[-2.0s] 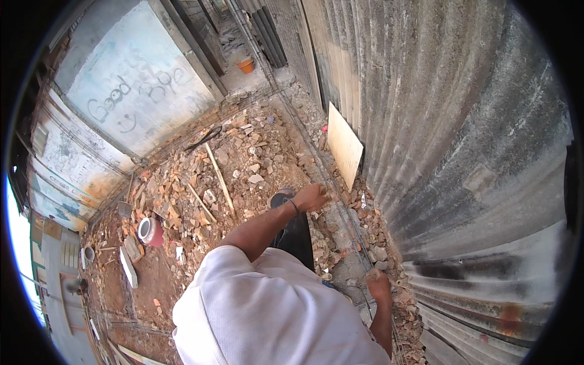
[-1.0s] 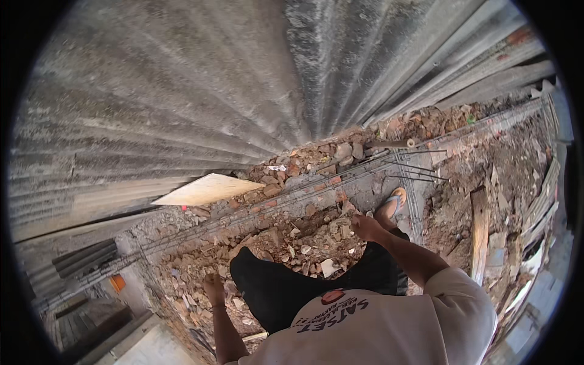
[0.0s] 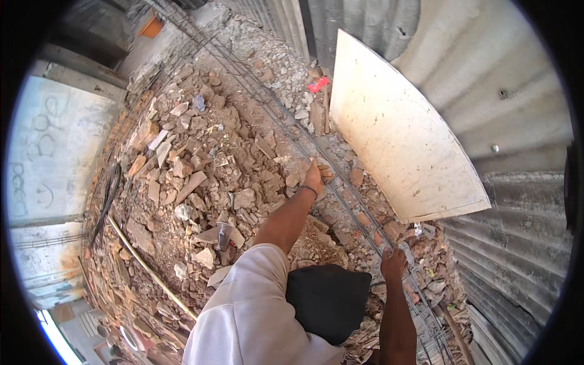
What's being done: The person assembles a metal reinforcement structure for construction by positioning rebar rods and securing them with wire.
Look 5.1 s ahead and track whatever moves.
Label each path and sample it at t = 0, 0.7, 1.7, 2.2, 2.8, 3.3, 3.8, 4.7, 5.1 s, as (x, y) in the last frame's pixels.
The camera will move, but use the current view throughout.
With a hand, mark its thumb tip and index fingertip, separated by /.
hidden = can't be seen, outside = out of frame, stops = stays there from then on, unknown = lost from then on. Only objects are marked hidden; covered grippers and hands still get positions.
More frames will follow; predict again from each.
long steel rebar cage: (345, 196) (326, 189) (319, 185) (306, 194) (324, 184) (322, 188) (320, 185) (334, 186) (331, 184)
left hand: (313, 158)/(329, 168) (303, 163)/(318, 171) (302, 171)/(314, 178) (289, 185)/(301, 191) (308, 170)/(319, 179) (305, 170)/(316, 177) (307, 169)/(318, 176) (320, 164)/(325, 171) (323, 160)/(322, 166)
right hand: (387, 251)/(396, 247) (402, 256)/(407, 269) (391, 257)/(398, 270) (392, 274)/(398, 289) (399, 258)/(405, 271) (392, 253)/(398, 266) (392, 254)/(398, 265) (382, 259)/(401, 245) (380, 257)/(399, 241)

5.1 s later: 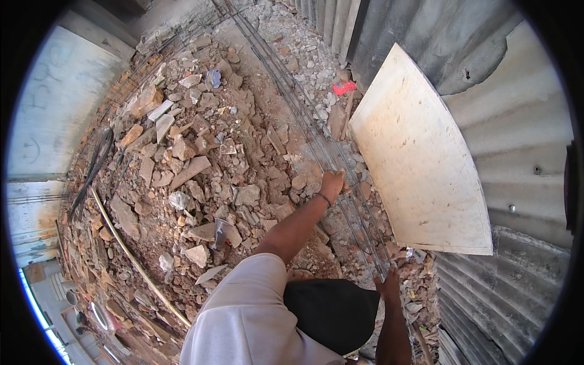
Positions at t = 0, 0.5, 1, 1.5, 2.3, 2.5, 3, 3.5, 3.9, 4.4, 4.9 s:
long steel rebar cage: (347, 196) (334, 186) (338, 187) (341, 188) (382, 267) (389, 289) (365, 261) stops
left hand: (344, 169)/(340, 173) (329, 279)/(339, 265) (315, 289)/(322, 275) (310, 289)/(316, 276) (294, 288)/(300, 279) (332, 272)/(341, 262) outside/(430, 360) outside stops
right hand: (374, 277)/(394, 265) (371, 276)/(390, 264) (374, 277)/(392, 266) (375, 281)/(393, 266) (376, 279)/(388, 270) (378, 306)/(383, 301) outside outside outside outside outside

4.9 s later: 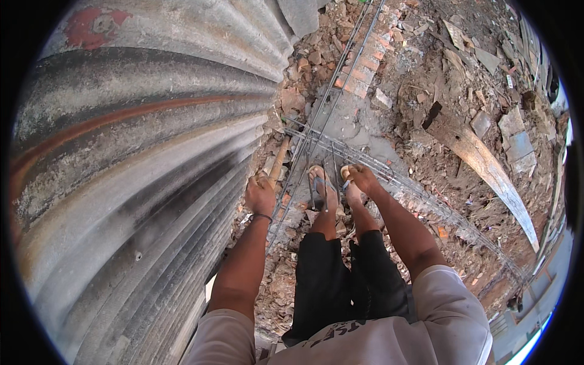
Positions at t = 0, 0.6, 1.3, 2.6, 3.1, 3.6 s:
long steel rebar cage: (297, 169) (297, 169) (285, 152) (287, 179) (285, 211) (276, 269)
long steel rebar cage: (420, 196) (420, 196) (391, 186) (398, 190) (401, 200) (407, 212)
left hand: (262, 176)/(259, 178) (294, 217)/(296, 218) (299, 178)/(281, 164) (299, 206)/(286, 188) (298, 223)/(280, 204) (294, 245)/(275, 221)
right hand: (349, 167)/(347, 171) (354, 174)/(360, 169) (335, 160)/(343, 165) (344, 180)/(353, 186) (351, 196)/(361, 203) (359, 212)/(368, 217)

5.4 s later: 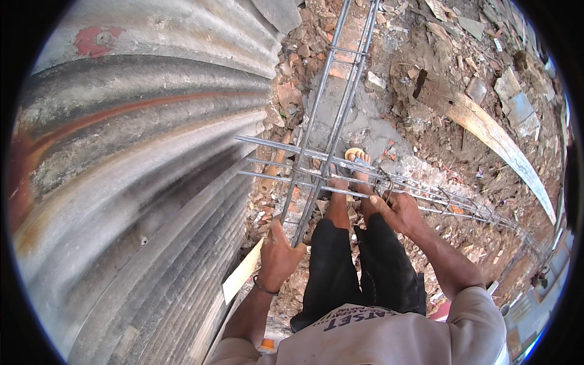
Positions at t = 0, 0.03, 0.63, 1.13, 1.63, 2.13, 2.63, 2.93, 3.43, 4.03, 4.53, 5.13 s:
long steel rebar cage: (303, 196) (303, 194) (302, 195) (290, 203) (294, 192) (294, 188) (297, 182) (295, 187) (294, 191) (292, 185) (293, 188) (286, 187)
long steel rebar cage: (424, 196) (424, 194) (423, 195) (414, 202) (415, 188) (408, 184) (403, 181) (406, 190) (407, 197) (401, 187) (401, 186) (397, 184)
left hand: (298, 243)/(277, 220) (298, 242)/(277, 219) (296, 245)/(274, 225) (288, 246)/(262, 224) (292, 234)/(269, 210) (293, 225)/(271, 205) (293, 218)/(273, 198) (293, 226)/(270, 204) (289, 232)/(269, 208) (292, 223)/(273, 204) (294, 238)/(275, 215) (287, 221)/(272, 208)
right hand: (374, 198)/(385, 204) (374, 197)/(385, 203) (372, 204)/(379, 198) (368, 206)/(377, 205) (375, 189)/(394, 201) (370, 185)/(385, 195) (365, 180)/(382, 191) (369, 190)/(385, 203) (368, 196)/(384, 208) (370, 187)/(386, 200) (375, 190)/(390, 203) (375, 191)/(389, 204)

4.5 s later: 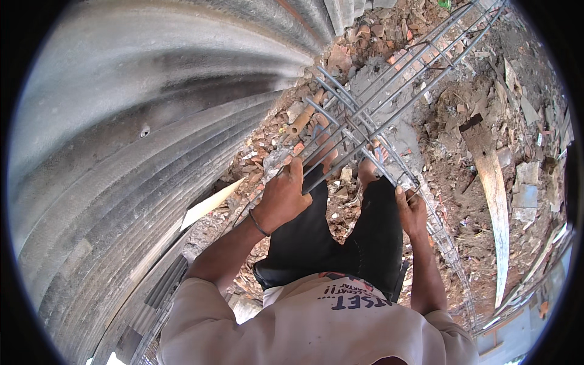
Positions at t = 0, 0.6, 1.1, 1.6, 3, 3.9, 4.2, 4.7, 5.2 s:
long steel rebar cage: (328, 146) (325, 142) (333, 142) (334, 146) (340, 143) (340, 143) (334, 139) (334, 143) (338, 145)
left hand: (305, 195)/(297, 164) (311, 176)/(298, 155) (327, 111)/(330, 119) (343, 115)/(348, 137) (347, 127)/(348, 130) (342, 125)/(339, 124) stops
right hand: (398, 187)/(402, 205) (398, 188)/(401, 206) (399, 187)/(403, 206) (401, 186)/(402, 204) (401, 192)/(402, 208) (400, 184)/(401, 198) (397, 186)/(398, 202) (393, 189)/(395, 203) (398, 181)/(400, 187)

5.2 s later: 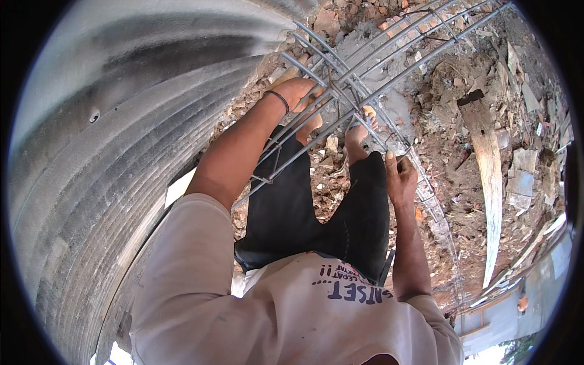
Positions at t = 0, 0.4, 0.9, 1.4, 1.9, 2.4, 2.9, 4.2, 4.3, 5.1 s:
long steel rebar cage: (321, 111) (315, 107) (316, 106) (314, 99) (309, 98) (313, 96) (308, 100) (326, 103) (330, 103) (319, 101)
left hand: (322, 87)/(322, 88) (321, 88)/(319, 89) (326, 92)/(322, 94) (323, 89)/(320, 95) (316, 80)/(321, 93) (315, 78)/(319, 91) (291, 95)/(291, 108) (317, 98)/(310, 126) (318, 97)/(311, 125) (308, 91)/(308, 107)
right hand: (389, 153)/(390, 160) (391, 151)/(391, 165) (386, 150)/(390, 165) (382, 143)/(389, 159) (377, 147)/(383, 159) (376, 143)/(382, 154) (378, 143)/(383, 155) (378, 132)/(382, 145) (378, 132)/(382, 144) (373, 127)/(379, 140)

